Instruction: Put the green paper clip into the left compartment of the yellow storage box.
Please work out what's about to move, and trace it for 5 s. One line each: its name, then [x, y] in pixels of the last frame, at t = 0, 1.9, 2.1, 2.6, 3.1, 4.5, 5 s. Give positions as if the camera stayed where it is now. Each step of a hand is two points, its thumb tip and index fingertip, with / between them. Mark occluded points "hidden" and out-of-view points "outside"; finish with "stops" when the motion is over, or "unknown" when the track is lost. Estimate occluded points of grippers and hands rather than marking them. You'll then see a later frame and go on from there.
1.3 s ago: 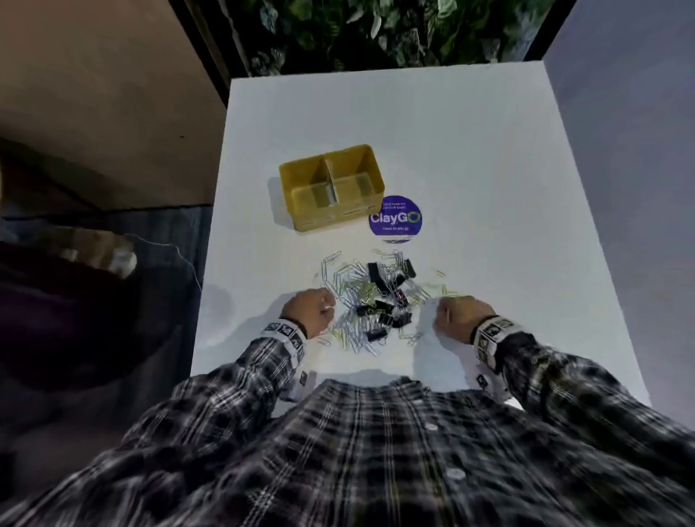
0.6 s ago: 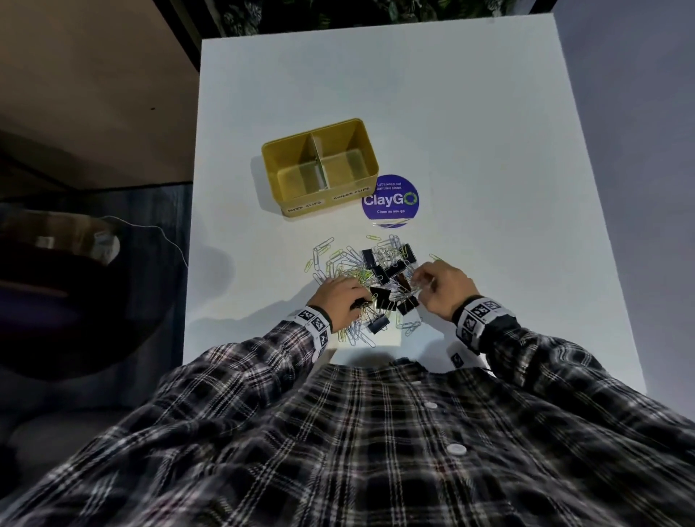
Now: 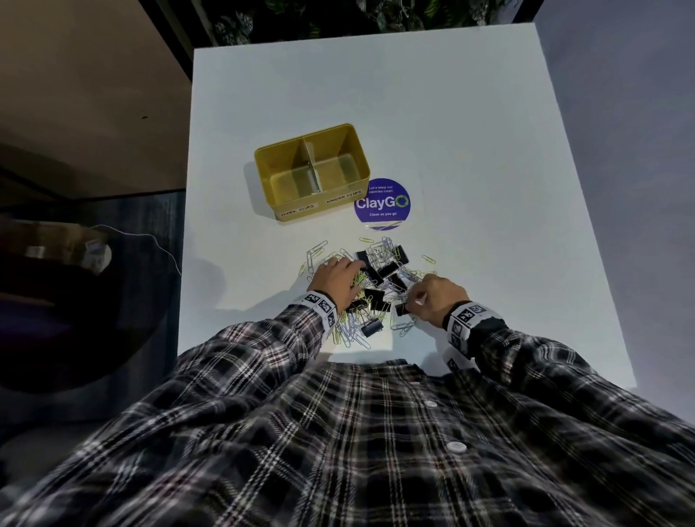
bunch of green paper clips: hidden hidden hidden hidden [337, 295] [294, 289] [281, 258]
left hand: [361, 286]/[362, 263] [303, 286]/[304, 298] [317, 306]/[305, 310] [337, 332]/[322, 291] [340, 299]/[332, 288] [309, 288]/[301, 296] [293, 257]/[289, 264]
right hand: [410, 304]/[410, 304] [334, 284]/[359, 293] [329, 315]/[335, 287] [349, 296]/[356, 294] [372, 275]/[364, 270] [340, 296]/[355, 297] [349, 265]/[364, 274]

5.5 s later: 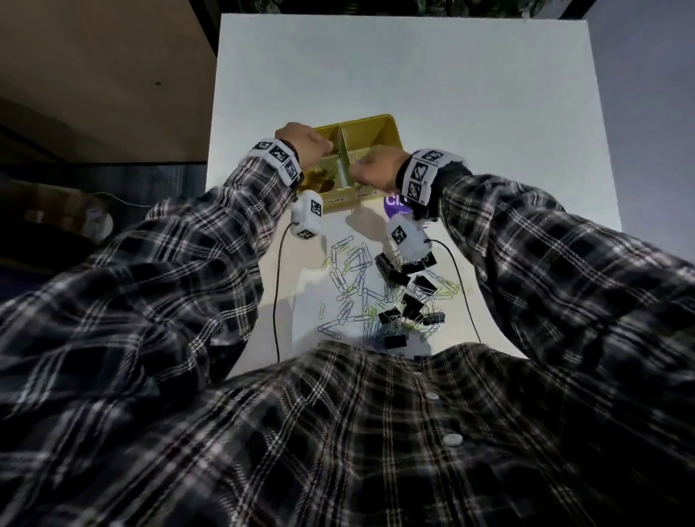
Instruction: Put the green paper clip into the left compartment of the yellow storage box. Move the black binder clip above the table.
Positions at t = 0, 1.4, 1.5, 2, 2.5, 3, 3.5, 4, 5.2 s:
black binder clip: [395, 341] [395, 341] [395, 341] [395, 341] [395, 341] [395, 341] [395, 341] [395, 341] [358, 253]
left hand: [329, 143]/[320, 154] [346, 317]/[339, 276] [349, 328]/[337, 277] [349, 314]/[350, 290] [344, 301]/[341, 294] [337, 270]/[335, 271] [326, 152]/[319, 153] [329, 289]/[326, 286] [342, 243]/[341, 242]
right hand: [345, 167]/[369, 181] [397, 277]/[388, 267] [396, 296]/[387, 280] [391, 299]/[384, 286] [369, 312]/[368, 296] [384, 294]/[379, 294] [358, 191]/[360, 187] [360, 187]/[360, 181] [456, 293]/[458, 294]

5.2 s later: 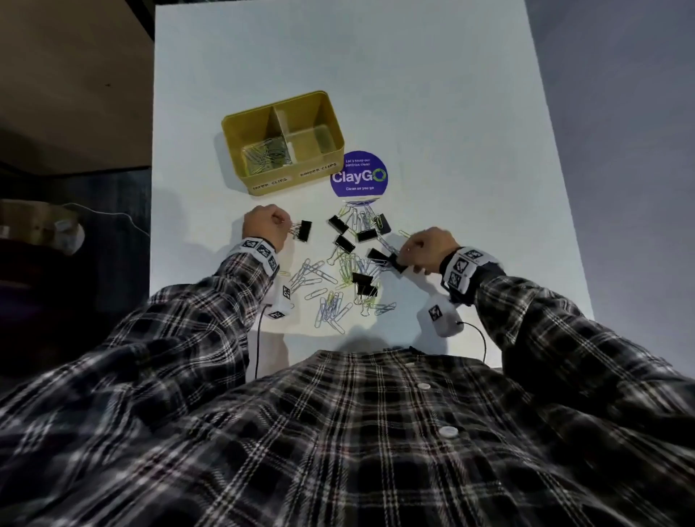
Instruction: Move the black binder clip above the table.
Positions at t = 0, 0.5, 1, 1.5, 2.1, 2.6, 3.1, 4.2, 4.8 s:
black binder clip: [304, 230] [305, 208] stops
black binder clip: [397, 262] [398, 204] stops
black binder clip: [382, 224] [382, 224] [385, 228] [406, 221] [428, 221] stops
black binder clip: [367, 290] [367, 290] [367, 290] [367, 290] [367, 290] [367, 290] [367, 290] [358, 286] [353, 285]
black binder clip: [338, 224] [336, 221] [328, 213] [320, 204] [315, 200] [310, 196] stops
black binder clip: [367, 235] [367, 235] [367, 235] [367, 235] [343, 219] [321, 207] stops
black binder clip: [344, 243] [344, 243] [343, 242] [316, 243] [319, 245] [321, 247] [304, 230] [288, 200] [288, 200]
left hand: [289, 222]/[287, 221] [353, 250]/[345, 226] [344, 250]/[342, 236] [323, 208]/[314, 200] [349, 231]/[341, 222] [325, 257]/[321, 241] [311, 236]/[309, 234] [356, 284]/[365, 270] [343, 278]/[334, 250]
right hand: [401, 259]/[403, 260] [402, 209]/[402, 193] [390, 234]/[385, 218] [392, 233]/[393, 214] [417, 218]/[426, 210] [365, 252]/[354, 218] [346, 249]/[333, 219] [392, 272]/[382, 257] [380, 277]/[383, 259]

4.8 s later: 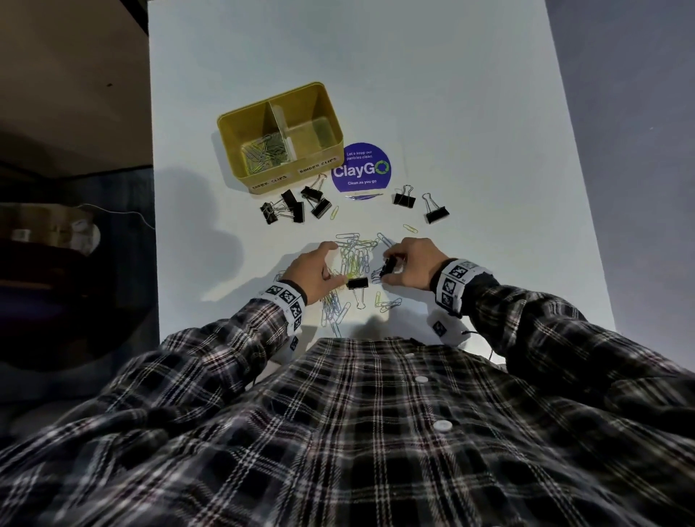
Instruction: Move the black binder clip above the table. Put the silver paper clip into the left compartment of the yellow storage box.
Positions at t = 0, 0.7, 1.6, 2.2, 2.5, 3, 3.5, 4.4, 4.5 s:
black binder clip: [388, 265] [379, 198] [383, 202] stops
black binder clip: [357, 283] [366, 290] [357, 184] stops
left hand: [346, 277]/[337, 248] [356, 278]/[378, 273] [353, 189]/[342, 174] [345, 239]/[345, 217] [338, 247]/[341, 224] [331, 280]/[353, 257] [270, 305]/[261, 279] [334, 284]/[330, 258] [330, 278]/[328, 257]
right hand: [384, 275]/[387, 256] [373, 205]/[383, 180] [413, 267]/[404, 241] [401, 269]/[380, 249] [414, 249]/[406, 231] [420, 271]/[410, 259] [407, 269]/[402, 241] [358, 272]/[356, 262] [364, 270]/[358, 262]

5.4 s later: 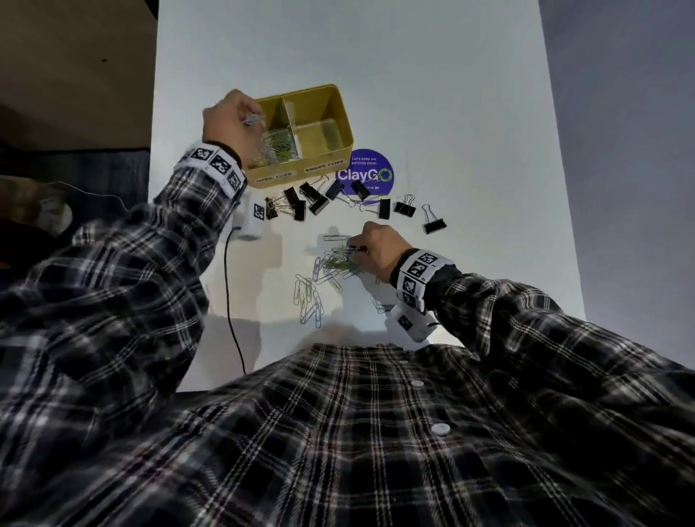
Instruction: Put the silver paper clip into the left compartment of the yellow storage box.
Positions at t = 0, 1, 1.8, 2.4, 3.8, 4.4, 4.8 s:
small bunch of mixed paper clips: hidden hidden hidden [353, 269] [372, 249] [328, 162] [272, 132]
left hand: [258, 122]/[260, 112] [301, 289]/[294, 272] [335, 287]/[314, 274] [338, 296]/[332, 263] [331, 271]/[332, 267] [257, 116]/[257, 111] [257, 219]/[260, 215]
right hand: [355, 253]/[354, 250] [294, 145]/[291, 137] [376, 305]/[380, 299] [360, 292]/[356, 257] [378, 251]/[377, 255] [325, 169]/[333, 166] [266, 130]/[278, 140]

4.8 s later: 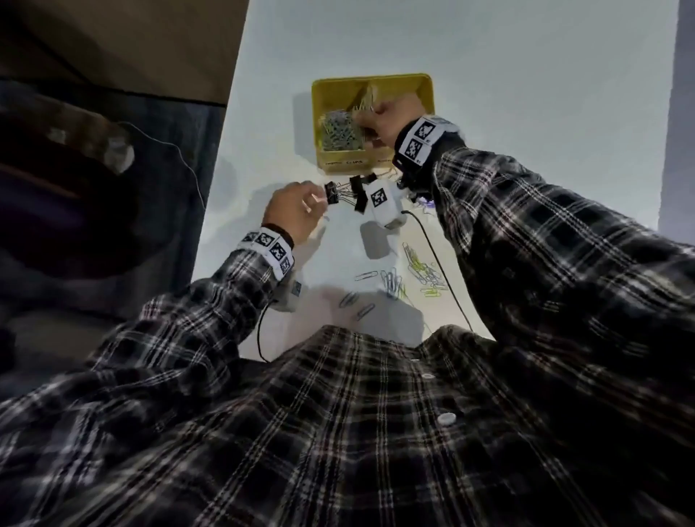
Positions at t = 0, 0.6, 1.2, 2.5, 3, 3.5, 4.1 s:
bunch of silver paper clips: hidden [410, 276] [410, 276] [406, 281] [377, 240] [346, 105] hidden
few green and silver paper clips: hidden hidden hidden hidden [403, 277] [407, 267] [414, 233]
left hand: [321, 204]/[323, 200] [378, 286]/[378, 273] [360, 317]/[346, 286] [394, 277]/[393, 270] [367, 242]/[363, 243] [343, 117]/[334, 125] [347, 147]/[344, 141]
right hand: [352, 115]/[361, 128] [485, 249]/[475, 249] [447, 283]/[432, 271] [417, 297]/[412, 268] [418, 285]/[417, 278] [419, 276]/[420, 268] [421, 230]/[421, 236]

